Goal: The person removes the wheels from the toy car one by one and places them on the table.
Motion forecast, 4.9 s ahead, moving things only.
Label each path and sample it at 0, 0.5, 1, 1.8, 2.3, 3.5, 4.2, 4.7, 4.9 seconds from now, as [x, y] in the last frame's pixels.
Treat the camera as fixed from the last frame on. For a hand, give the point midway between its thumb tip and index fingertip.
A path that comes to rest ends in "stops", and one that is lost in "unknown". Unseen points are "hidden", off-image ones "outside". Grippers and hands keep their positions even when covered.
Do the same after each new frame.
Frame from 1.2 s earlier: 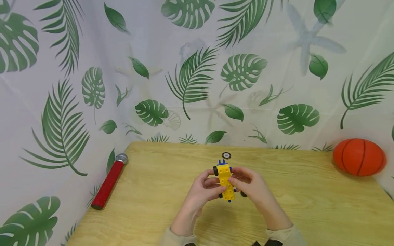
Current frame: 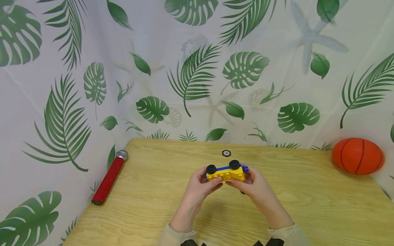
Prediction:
black toy wheel: [234, 165] [235, 169] [238, 171] [234, 174] stops
left hand: [225, 169] [223, 171] [224, 171] [221, 164] stops

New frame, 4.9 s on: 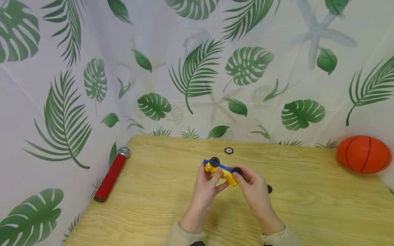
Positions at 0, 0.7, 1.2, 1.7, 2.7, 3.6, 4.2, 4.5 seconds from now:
yellow and blue toy car body: [222, 172] [224, 173] [218, 170] [214, 169] stops
black toy wheel: [237, 172] [247, 167] [275, 164] [289, 166] [289, 173] [290, 183] [289, 188] [288, 189]
black toy wheel: [214, 162] [214, 161] [207, 160] [203, 159] stops
left hand: [223, 160] [222, 161] [215, 160] [212, 158] stops
right hand: [235, 165] [244, 160] [270, 156] [286, 158] [285, 167] [288, 178] [287, 183] [287, 184]

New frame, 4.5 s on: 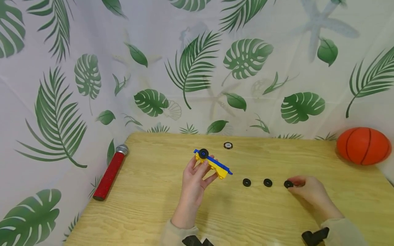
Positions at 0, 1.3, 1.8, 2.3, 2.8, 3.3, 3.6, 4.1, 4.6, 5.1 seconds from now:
yellow and blue toy car body: [214, 164] [215, 168] [217, 171] [219, 173] [220, 174] [224, 176] [226, 177] [227, 180] stops
black toy wheel: [203, 154] [212, 155] [216, 156] [220, 158] [223, 159] [230, 163] [232, 164] [236, 167] [238, 169] [239, 168]
left hand: [212, 153] [215, 153] [219, 154] [221, 156] [222, 156] [226, 160] [228, 160] [230, 162] [232, 165] [233, 164]
right hand: [287, 178] [278, 157] [266, 159] [253, 160] [243, 163] [238, 163] [235, 164] [235, 168] stops

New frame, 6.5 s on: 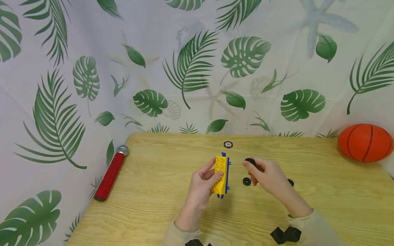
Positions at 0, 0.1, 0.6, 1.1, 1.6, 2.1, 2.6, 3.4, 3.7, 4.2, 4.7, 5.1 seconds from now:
yellow and blue toy car body: [222, 176] [222, 176] [220, 175] [219, 174] [217, 174] stops
black toy wheel: [250, 162] [252, 162] [268, 160] [290, 159] [306, 163] [312, 169] [313, 174] [311, 181] [309, 183] stops
left hand: [224, 161] [223, 160] [222, 160] [221, 160] [219, 159] stops
right hand: [248, 165] [249, 164] [262, 157] [283, 156] [297, 156] [302, 161] [306, 166] [307, 174] [308, 176] [308, 176] [310, 173] [300, 162]

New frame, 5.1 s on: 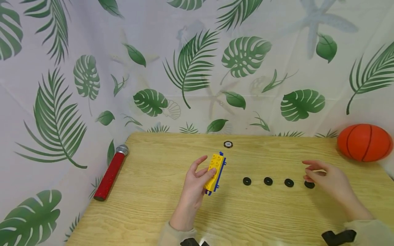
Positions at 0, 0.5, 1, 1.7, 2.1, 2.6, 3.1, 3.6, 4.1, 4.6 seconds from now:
yellow and blue toy car body: [215, 173] [216, 173] [221, 174] [228, 179] [229, 177] [232, 176] [234, 186] [234, 192] [234, 195] [234, 196]
left hand: [217, 158] [218, 159] [225, 163] [232, 167] [230, 166] [228, 167] [228, 175] [229, 181] [228, 184] [229, 187]
right hand: [300, 162] [288, 155] [278, 154] [243, 164] [243, 166] [247, 168] [249, 179] [249, 186] [248, 189] [248, 191]

